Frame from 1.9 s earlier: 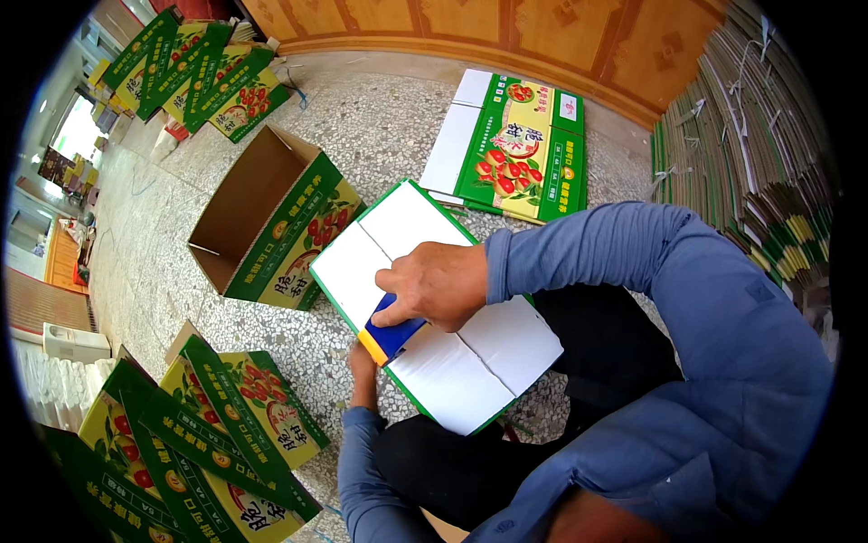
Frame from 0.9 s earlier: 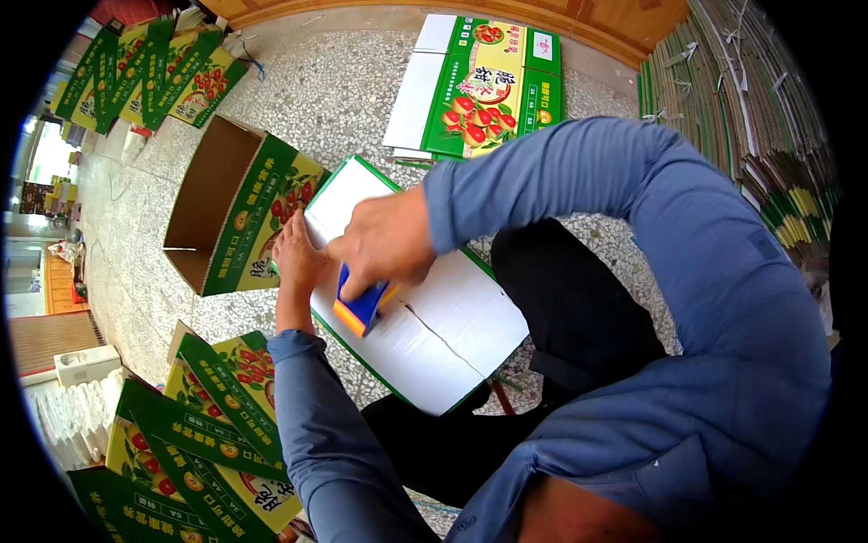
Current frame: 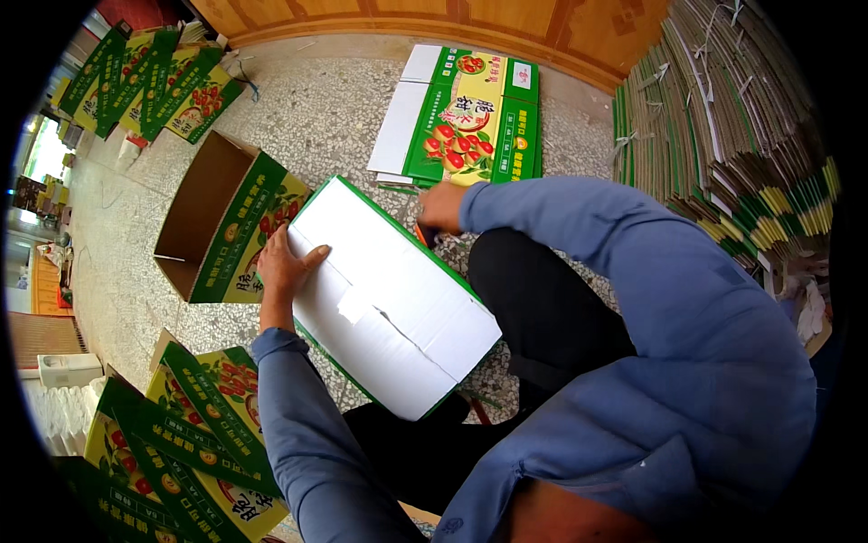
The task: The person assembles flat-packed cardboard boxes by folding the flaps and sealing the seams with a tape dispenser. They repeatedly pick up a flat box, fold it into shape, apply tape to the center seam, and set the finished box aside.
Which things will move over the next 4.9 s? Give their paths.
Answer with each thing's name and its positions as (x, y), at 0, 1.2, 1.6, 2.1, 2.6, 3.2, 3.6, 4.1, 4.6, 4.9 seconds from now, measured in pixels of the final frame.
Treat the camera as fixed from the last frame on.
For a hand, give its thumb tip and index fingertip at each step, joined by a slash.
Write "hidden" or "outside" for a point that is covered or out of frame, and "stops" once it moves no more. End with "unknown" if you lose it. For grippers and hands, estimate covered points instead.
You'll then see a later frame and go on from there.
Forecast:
green printed cardboard box: (387, 296) (374, 296) (373, 304) (366, 320) (366, 320) (366, 320) (366, 325) (367, 326) (383, 289) (386, 289)
blue and orange tape dispenser: (427, 233) (372, 185) (323, 311) (336, 293) (335, 298) (317, 325) (309, 340) (311, 333) (470, 187) (529, 158)
left hand: (326, 249)/(282, 223) (306, 343)/(301, 370) (298, 350)/(301, 376) (270, 318)/(315, 311) (293, 314)/(313, 311) (260, 377)/(272, 385) (311, 356)/(318, 352) (268, 337)/(275, 342) (264, 337)/(274, 349) (263, 340)/(272, 353)
right hand: (437, 223)/(430, 212) (389, 180)/(376, 154) (355, 301)/(316, 285) (375, 284)/(325, 279) (372, 286)/(321, 280) (347, 302)/(305, 313) (337, 321)/(299, 328) (336, 319)/(308, 328) (496, 182)/(465, 181) (558, 151)/(532, 151)

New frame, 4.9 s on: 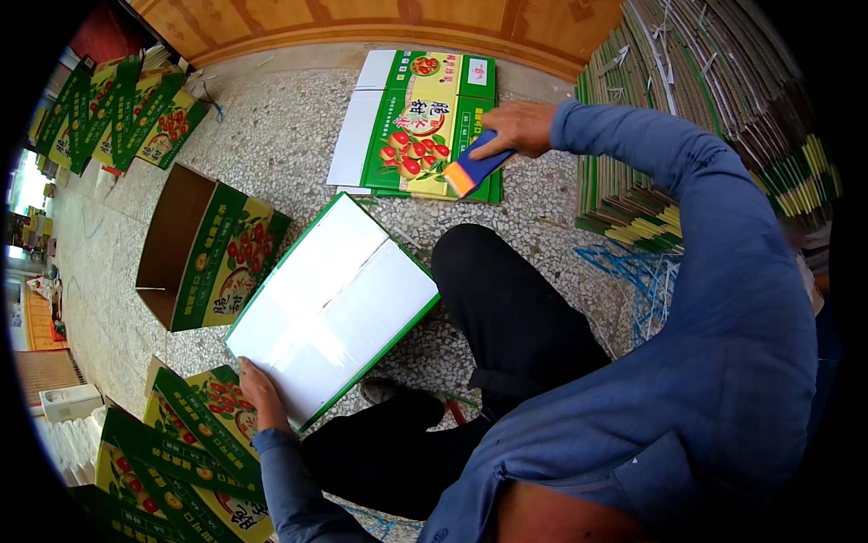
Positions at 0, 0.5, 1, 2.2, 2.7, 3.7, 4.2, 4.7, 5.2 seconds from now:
green printed cardboard box: (334, 310) (336, 303) (322, 311) (288, 328) (285, 293) (302, 261) (304, 262) (306, 258) (301, 267)
left hand: (241, 356)/(252, 367) (237, 358)/(251, 369) (247, 360)/(257, 371) (257, 424)/(264, 397) (245, 417)/(259, 398) (451, 479)/(445, 492) (451, 482)/(443, 491) (454, 481)/(445, 489) (445, 493)/(445, 497)
right hand: (506, 154)/(477, 157) (416, 238)/(411, 230) (516, 244)/(521, 238) (374, 192)/(360, 207) (354, 243)/(366, 230) (377, 189)/(380, 195) (376, 190)/(380, 195) (377, 189)/(381, 194) (372, 197)/(377, 201)

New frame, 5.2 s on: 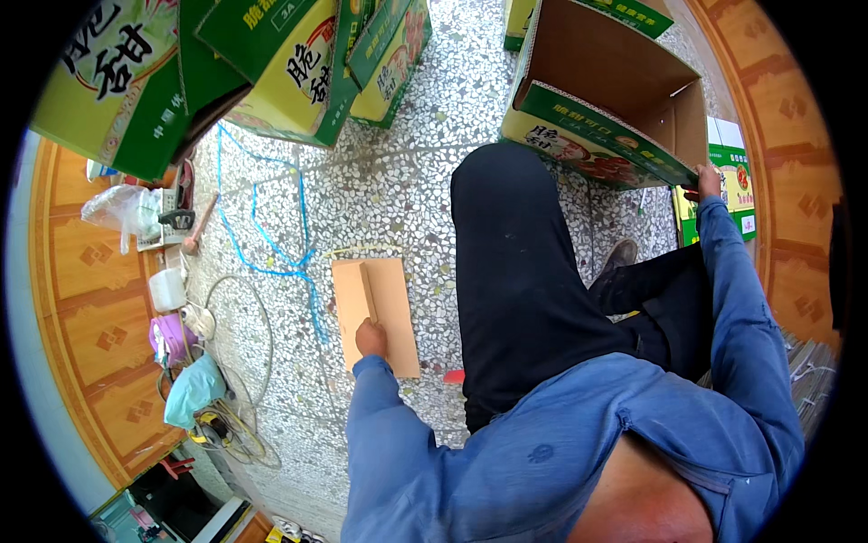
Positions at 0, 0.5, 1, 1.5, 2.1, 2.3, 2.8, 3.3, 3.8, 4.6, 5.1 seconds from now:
green printed cardboard box: (606, 98) (619, 94) (695, 155) (695, 155) (646, 83) (697, 88) hidden outside outside outside outside
plain brown cardboard sheet: (355, 310) (317, 228) (702, 98) (643, 97) (611, 100) hidden hidden hidden hidden hidden hidden
green printed cardboard box: (730, 187) (730, 187) (730, 187) (730, 187) (730, 187) (730, 187) (730, 187) (730, 187) (730, 187) (730, 187) (712, 190)
left hand: (381, 323)/(374, 325) (329, 300)/(328, 286) (659, 154)/(695, 109) (532, 39)/(518, 29) (496, 66)/(483, 75) (519, 36)/(508, 43) unknown
right hand: (697, 162)/(690, 166) (682, 134)/(686, 132) (771, 149)/(765, 133) (711, 109)/(707, 107) (695, 154)/(693, 156) (734, 134)/(734, 136) unknown

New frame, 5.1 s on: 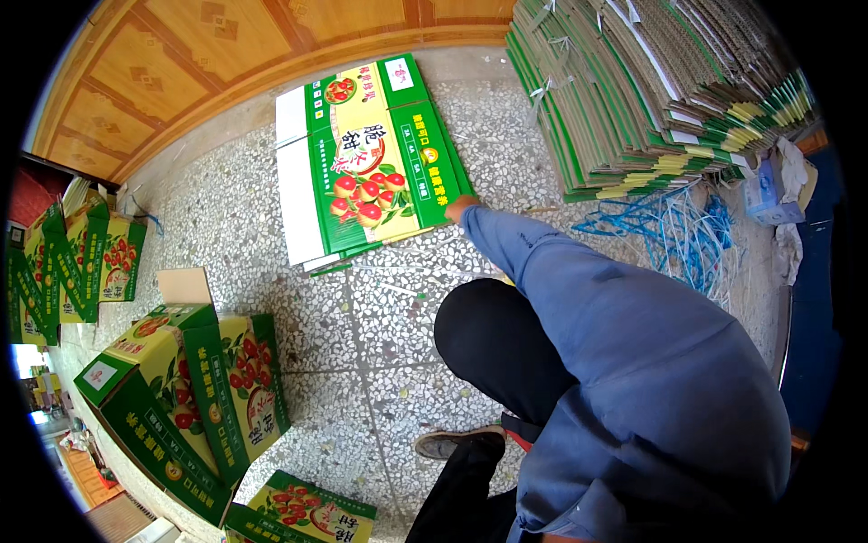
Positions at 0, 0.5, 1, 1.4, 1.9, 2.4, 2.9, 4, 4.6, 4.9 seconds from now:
green printed cardboard box: (369, 160) (410, 107) (411, 97) hidden hidden hidden outside outside outside outside
left hand: outside outside outside (339, 382)/(366, 355) (284, 408)/(269, 379) (471, 519)/(451, 518) (367, 434)/(357, 409) (418, 517)/(408, 514) (505, 471)/(486, 483) (412, 410)/(407, 421)
right hand: (446, 210)/(454, 211) (427, 224)/(435, 223) (397, 193)/(400, 198) (531, 187)/(529, 199) (646, 297)/(632, 315) (424, 384)/(411, 374) (339, 429)/(329, 387) (310, 296)/(309, 286) (296, 331)/(297, 320) (301, 326)/(300, 317)

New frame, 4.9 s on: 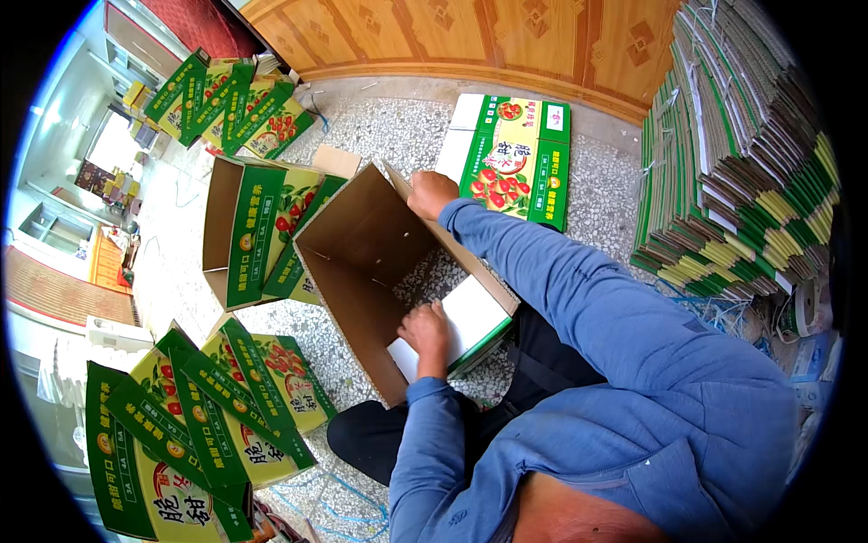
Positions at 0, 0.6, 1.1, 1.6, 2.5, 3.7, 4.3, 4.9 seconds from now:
blue and orange tape dispenser: hidden hidden hidden hidden hidden (461, 189) (358, 268) (356, 269)
green printed cardboard box: (404, 282) (403, 274) (398, 293) (404, 297) (422, 288) stops
left hand: (438, 305)/(428, 316) (352, 194)/(330, 186) (398, 253)/(392, 250) (331, 266)/(318, 260) (380, 260)/(363, 251) (387, 259)/(368, 250) (351, 259)/(365, 263) (365, 268)/(376, 266)
right hand: (418, 194)/(419, 193) (416, 198)/(418, 197) (384, 221)/(392, 210) (384, 251)/(387, 227) (412, 229)/(416, 213) (487, 190)/(481, 168) (401, 271)/(371, 245) (408, 261)/(373, 239)

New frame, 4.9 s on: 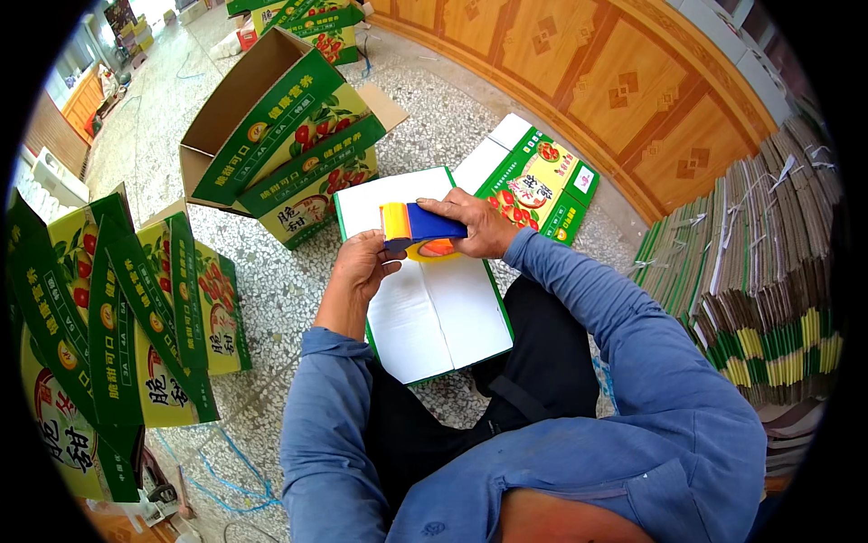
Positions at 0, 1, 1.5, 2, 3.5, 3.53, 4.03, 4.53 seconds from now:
blue and orange tape dispenser: (422, 228) (389, 239) (385, 250) (387, 250) (490, 365) (487, 363) (454, 216) (367, 284)
green printed cardboard box: (423, 278) (423, 278) (423, 278) (423, 278) (417, 277) (412, 277) (380, 291) (381, 307)
left hand: (385, 229)/(396, 233) (309, 256)/(309, 265) (350, 299)/(354, 305) (335, 217)/(330, 216) (393, 208)/(359, 187) (389, 209)/(354, 190) (297, 295)/(273, 327) (278, 314)/(278, 342)
right hand: (442, 244)/(421, 203) (414, 252)/(383, 219) (416, 248)/(376, 238) (417, 249)/(376, 243) (507, 374)/(513, 331) (505, 372)/(511, 329) (469, 221)/(459, 197) (401, 282)/(378, 246)

